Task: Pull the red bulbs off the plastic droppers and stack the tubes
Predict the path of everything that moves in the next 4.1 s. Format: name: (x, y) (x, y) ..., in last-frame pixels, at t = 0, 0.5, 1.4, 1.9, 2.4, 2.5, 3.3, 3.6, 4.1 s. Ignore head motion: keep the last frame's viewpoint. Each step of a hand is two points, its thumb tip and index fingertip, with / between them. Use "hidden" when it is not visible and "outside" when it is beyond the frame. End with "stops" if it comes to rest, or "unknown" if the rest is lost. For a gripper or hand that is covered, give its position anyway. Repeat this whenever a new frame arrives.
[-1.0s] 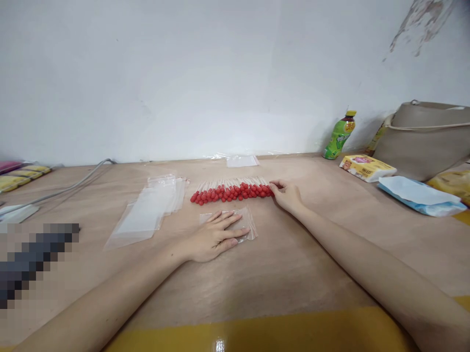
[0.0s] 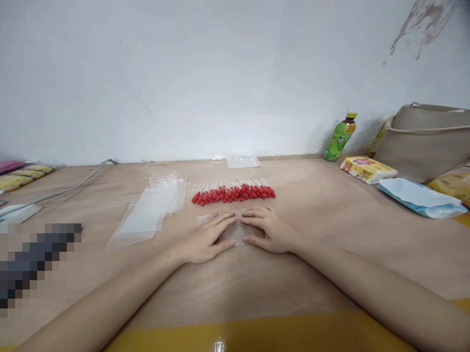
clear zip bag: (235, 230) (221, 243) (143, 214) (136, 217) stops
red dropper bulb: hidden hidden hidden hidden hidden (238, 175) (228, 222) (233, 224) hidden
clear dropper tube: hidden hidden hidden hidden hidden (246, 165) (240, 222) stops
left hand: (234, 239)/(240, 217) (221, 221)/(215, 225) (180, 188)/(178, 186) (251, 189)/(240, 187) (241, 177)/(237, 181) (235, 180)/(234, 184) (233, 230)/(237, 212) (235, 227)/(240, 217) (235, 227)/(240, 222)
right hand: (247, 238)/(239, 220) (248, 240)/(238, 224) (247, 231)/(239, 221) (246, 231)/(239, 222) (247, 229)/(241, 220) (251, 219)/(247, 207) (245, 226)/(239, 222) (243, 228)/(236, 220) (242, 229)/(234, 220)

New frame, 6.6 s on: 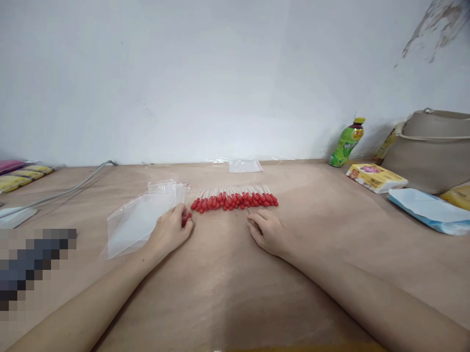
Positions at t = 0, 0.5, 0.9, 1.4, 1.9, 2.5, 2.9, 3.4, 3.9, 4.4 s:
red dropper bulb: hidden hidden hidden (215, 209) (234, 232) (235, 234) (234, 236) (233, 239) (232, 242) (229, 247)
clear dropper tube: hidden hidden hidden (230, 199) (247, 231) (242, 234) (241, 236) (240, 240) (240, 243) (238, 248)
left hand: (189, 220)/(187, 218) (197, 211)/(192, 207) (206, 205)/(201, 205) (207, 214)/(209, 211) (227, 235)/(232, 229) (238, 238)/(241, 232) (236, 238)/(241, 238) (235, 241)/(237, 243) (232, 245)/(236, 245) (228, 249)/(234, 251)
right hand: (252, 225)/(249, 225) (246, 238)/(245, 225) (251, 240)/(248, 226) (257, 224)/(260, 198) (251, 233)/(244, 227) (244, 240)/(236, 230) (246, 241)/(234, 234) (247, 243)/(237, 237) (253, 244)/(239, 238) (256, 251)/(238, 243)

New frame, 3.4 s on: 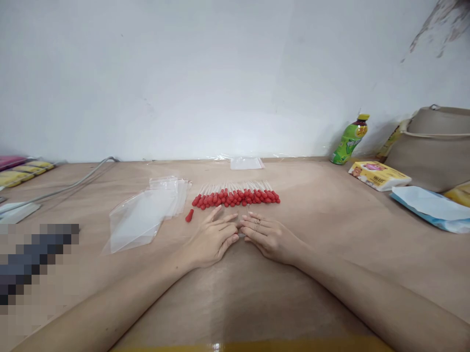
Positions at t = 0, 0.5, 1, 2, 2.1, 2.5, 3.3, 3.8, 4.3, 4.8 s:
red dropper bulb: (235, 235) (234, 237) (230, 243) (211, 223) (209, 221) (201, 213) stops
red dropper bulb: hidden hidden hidden hidden hidden hidden (217, 208) (228, 227) (231, 231) hidden
clear dropper tube: (242, 236) (241, 238) (239, 244) (253, 210) (253, 211) hidden hidden hidden hidden hidden
clear dropper tube: hidden hidden hidden hidden hidden hidden (237, 199) (244, 227) (240, 231) (240, 233)
left hand: (236, 237)/(238, 239) (233, 241)/(237, 241) (230, 245)/(235, 246) (193, 203)/(190, 201) (194, 202)/(191, 202) (194, 200)/(193, 200) (210, 212)/(210, 212) (224, 229)/(226, 224) (235, 235)/(239, 229) (235, 235)/(239, 231)
right hand: (248, 239)/(238, 233) (254, 240)/(241, 234) (257, 246)/(240, 238) (258, 218)/(254, 217) (254, 220)/(252, 217) (249, 227)/(251, 219) (255, 220)/(258, 195) (251, 229)/(246, 223) (247, 235)/(241, 229) (243, 238)/(235, 229)

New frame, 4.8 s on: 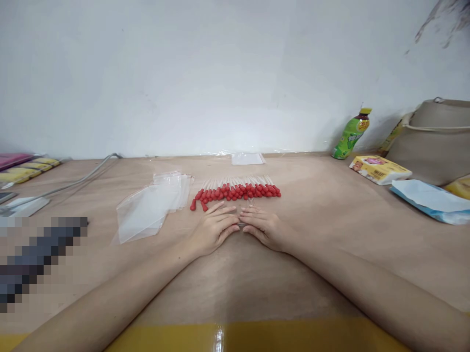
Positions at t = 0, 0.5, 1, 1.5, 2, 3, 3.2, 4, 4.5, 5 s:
red dropper bulb: hidden hidden hidden hidden (179, 202) hidden hidden (189, 206) stops
red dropper bulb: hidden hidden hidden hidden hidden (196, 188) (203, 190) (232, 224) (236, 226) (235, 228)
clear dropper tube: (242, 225) (241, 229) (241, 231) (251, 210) (259, 204) hidden hidden hidden hidden hidden
clear dropper tube: hidden hidden hidden hidden hidden (204, 177) (213, 177) (245, 224) (243, 227) (243, 229)
left hand: (237, 227)/(241, 223) (237, 231)/(241, 229) (234, 232)/(238, 231) (220, 222)/(223, 219) (187, 199)/(185, 190) (195, 192)/(193, 192) (200, 197)/(200, 194) (238, 230)/(243, 217) (237, 229)/(241, 227) (237, 232)/(241, 233)
right hand: (245, 230)/(237, 221) (248, 233)/(240, 227) (252, 234)/(243, 227) (263, 216)/(254, 209) (269, 208)/(264, 206) (253, 220)/(255, 211) (257, 214)/(259, 197) (250, 228)/(246, 224) (248, 230)/(238, 224) (249, 234)/(240, 230)

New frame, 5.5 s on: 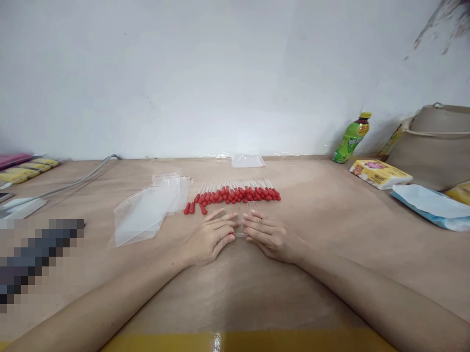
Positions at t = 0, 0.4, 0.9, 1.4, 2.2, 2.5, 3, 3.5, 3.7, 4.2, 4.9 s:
red dropper bulb: (233, 234) (231, 235) (180, 195) hidden hidden (186, 206) stops
red dropper bulb: hidden hidden hidden hidden hidden (185, 187) (224, 219) (229, 229) (232, 230) (232, 233) (181, 194)
clear dropper tube: (241, 235) (243, 235) (260, 205) (257, 211) hidden hidden hidden hidden hidden hidden hidden
clear dropper tube: hidden hidden hidden hidden hidden (194, 173) (245, 217) (242, 228) (241, 230) (240, 232) (261, 203)
left hand: (232, 236)/(238, 238) (230, 235)/(236, 235) (183, 196)/(188, 189) (189, 199)/(191, 194) (199, 193)/(194, 199) (191, 183)/(188, 190) (226, 222)/(223, 224) (235, 232)/(236, 226) (236, 233)/(239, 227) (235, 234)/(237, 234) (188, 194)/(190, 193)
right hand: (250, 239)/(241, 233) (256, 237)/(243, 231) (269, 211)/(262, 203) (262, 216)/(257, 212) (260, 213)/(260, 208) (261, 213)/(260, 209) (265, 213)/(259, 199) (247, 232)/(242, 228) (246, 235)/(240, 229) (250, 237)/(241, 234) (267, 211)/(262, 204)

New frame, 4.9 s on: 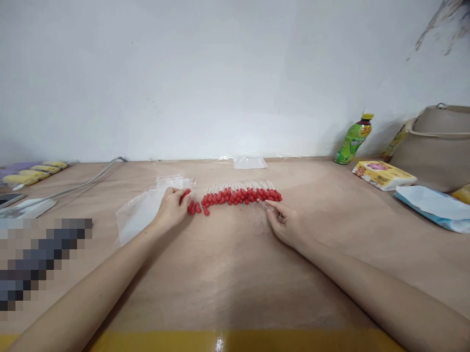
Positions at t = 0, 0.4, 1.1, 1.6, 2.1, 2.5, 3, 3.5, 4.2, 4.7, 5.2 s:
red dropper bulb: (185, 195) (182, 198) (184, 202) (186, 206) stops
red dropper bulb: hidden hidden hidden hidden (216, 191) (233, 221) (234, 228) (239, 230) (240, 236) (204, 210) (179, 192)
clear dropper tube: hidden hidden hidden hidden (224, 181) (250, 221) (249, 228) (247, 231) (246, 236) (252, 224) (270, 205)
left hand: (192, 195)/(193, 194) (193, 197)/(189, 195) (218, 201)/(218, 196) (220, 197)/(220, 196) (214, 199)/(217, 194) (222, 227)/(232, 223) (237, 236)/(244, 222) (243, 233)/(245, 228) (240, 236)/(243, 239) (230, 232)/(233, 235) (186, 191)/(186, 193)
right hand: (269, 212)/(264, 205) (269, 213)/(262, 209) (259, 217)/(258, 212) (261, 218)/(257, 205) (263, 214)/(259, 205) (262, 218)/(260, 200) (254, 231)/(247, 226) (251, 234)/(244, 229) (256, 238)/(246, 235) (266, 228)/(256, 224) (276, 211)/(271, 204)

